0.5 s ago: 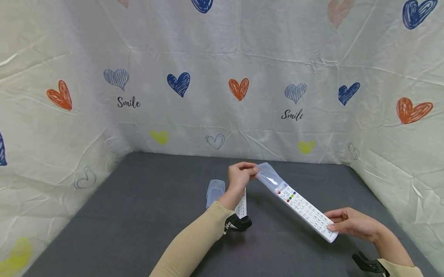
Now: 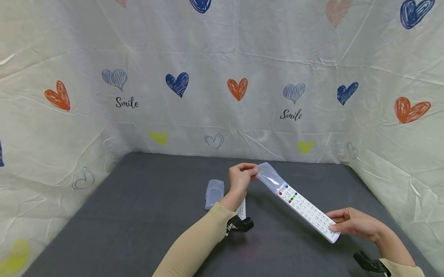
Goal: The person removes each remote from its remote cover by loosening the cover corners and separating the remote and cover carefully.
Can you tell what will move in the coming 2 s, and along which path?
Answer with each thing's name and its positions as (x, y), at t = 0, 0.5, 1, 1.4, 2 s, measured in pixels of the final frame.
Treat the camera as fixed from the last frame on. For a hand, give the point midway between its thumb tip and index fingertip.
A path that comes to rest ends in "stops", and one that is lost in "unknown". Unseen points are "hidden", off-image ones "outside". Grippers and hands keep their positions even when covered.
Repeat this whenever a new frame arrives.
white remote control: (308, 213) (314, 207) (306, 202) (301, 203) hidden
translucent silicone remote cover: (270, 178) (263, 178) (269, 193) (271, 200) hidden
left hand: (244, 165) (238, 166) (248, 176) (252, 182) unknown
right hand: (308, 219) (313, 216) (301, 211) (296, 211) unknown

